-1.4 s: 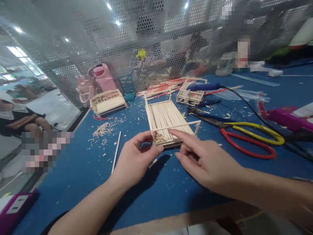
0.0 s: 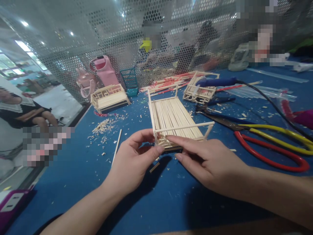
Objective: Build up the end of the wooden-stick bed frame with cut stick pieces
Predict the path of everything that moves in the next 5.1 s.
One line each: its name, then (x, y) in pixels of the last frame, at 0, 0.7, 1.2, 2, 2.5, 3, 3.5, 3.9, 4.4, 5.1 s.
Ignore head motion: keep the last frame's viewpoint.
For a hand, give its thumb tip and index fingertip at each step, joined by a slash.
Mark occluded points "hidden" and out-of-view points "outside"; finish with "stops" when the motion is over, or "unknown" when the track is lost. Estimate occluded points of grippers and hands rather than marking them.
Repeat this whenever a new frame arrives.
left hand: (165, 146)/(162, 136) (168, 138)/(150, 124) (168, 138)/(152, 121) (166, 140)/(150, 120) (166, 137)/(151, 118) (166, 139)/(150, 118) (167, 139)/(150, 117) (167, 138)/(150, 117) stops
right hand: (180, 152)/(162, 137) (182, 156)/(160, 136) (181, 159)/(160, 135) (182, 161)/(159, 135) (181, 161)/(160, 136) (183, 149)/(171, 144) (188, 158)/(194, 157) (186, 158)/(183, 157) (187, 158)/(184, 157) (217, 117)/(209, 115)

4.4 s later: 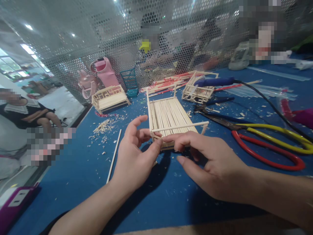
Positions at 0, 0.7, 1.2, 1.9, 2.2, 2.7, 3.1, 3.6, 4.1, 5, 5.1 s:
wooden-stick bed frame: (171, 120) (170, 121) (163, 120) (165, 120) (165, 119) (165, 119) (165, 119) (166, 118) stops
left hand: (163, 138)/(148, 118) (162, 138)/(149, 119) (159, 139)/(146, 118) (159, 138)/(147, 118) (159, 139)/(146, 118) (159, 138)/(147, 118) (155, 141)/(147, 118) (154, 138)/(146, 118) (157, 134)/(147, 117) (157, 137)/(144, 117) (158, 136)/(144, 116)
right hand: (183, 157)/(179, 156) (209, 117)/(200, 116) (166, 132)/(148, 119) (169, 139)/(161, 139) (168, 140)/(156, 137) (167, 141)/(156, 140) (167, 141)/(156, 137) (167, 141)/(155, 137) (171, 143)/(159, 136) stops

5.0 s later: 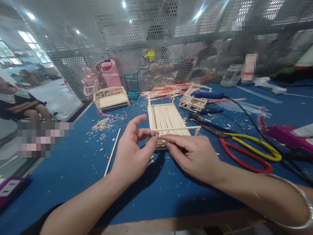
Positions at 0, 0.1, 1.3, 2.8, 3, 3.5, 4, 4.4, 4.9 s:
left hand: (157, 137)/(146, 118) (158, 136)/(147, 117) (161, 142)/(144, 116) (168, 222)/(180, 197) outside (198, 229)/(184, 226) (152, 170)/(150, 136) (141, 136)/(149, 138) (145, 141)/(151, 149)
right hand: (169, 142)/(158, 136) (169, 142)/(158, 137) (174, 145)/(181, 153) outside outside outside/(200, 206) unknown

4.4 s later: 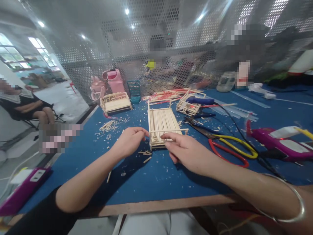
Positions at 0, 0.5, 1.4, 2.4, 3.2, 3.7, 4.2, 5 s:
blue hot glue gun: (201, 101) (201, 101) (201, 101) (201, 101) (197, 100) (211, 83) (207, 100) (195, 143)
left hand: (142, 137)/(148, 138) (145, 140)/(150, 147) (151, 138)/(155, 135) (149, 138)/(154, 137) (148, 138)/(153, 137) (149, 139)/(153, 137) (156, 135)/(155, 137) (156, 136)/(155, 138)
right hand: (166, 143)/(159, 139) (159, 140)/(155, 139) (163, 145)/(158, 139) (199, 99)/(197, 91) (193, 108)/(192, 96) (202, 91)/(205, 87) unknown

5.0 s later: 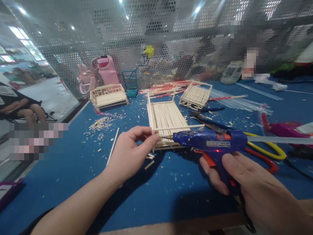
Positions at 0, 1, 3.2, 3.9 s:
blue hot glue gun: (215, 144) (217, 169) (279, 59) hidden
left hand: (159, 136)/(158, 137) (159, 135)/(159, 137) (143, 140)/(150, 132) (140, 131)/(145, 128)
right hand: (217, 151)/(208, 173) (211, 186)/(199, 158) (267, 62)/(268, 53) unknown

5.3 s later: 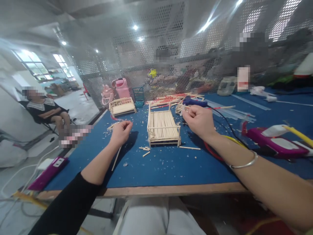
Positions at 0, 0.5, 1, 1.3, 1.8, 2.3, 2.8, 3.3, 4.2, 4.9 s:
scissors with red and yellow handles: (215, 142) (215, 142) (215, 142) (215, 142) (215, 142) (215, 142) (215, 142) (215, 142) (207, 135) (245, 165)
short cut stick piece: hidden hidden (145, 150) (145, 150) (145, 150) (145, 150) (151, 139) (165, 133) (161, 147) (181, 145)
left hand: (131, 125)/(133, 127) (130, 128)/(133, 125) (146, 132)/(148, 129) (148, 132)/(151, 129) (142, 129)/(144, 127) (140, 150)/(143, 150) (147, 139)/(145, 141) (145, 134)/(143, 134) (161, 148)/(158, 152) (185, 146)/(183, 154)
right hand: (184, 111)/(195, 119) (186, 112)/(185, 113) (176, 126)/(182, 135) (173, 128)/(179, 135) (173, 121)/(179, 132) (189, 102)/(188, 113) (157, 143)/(157, 144) (158, 132)/(160, 134) (195, 141)/(192, 138) (232, 169)/(211, 149)

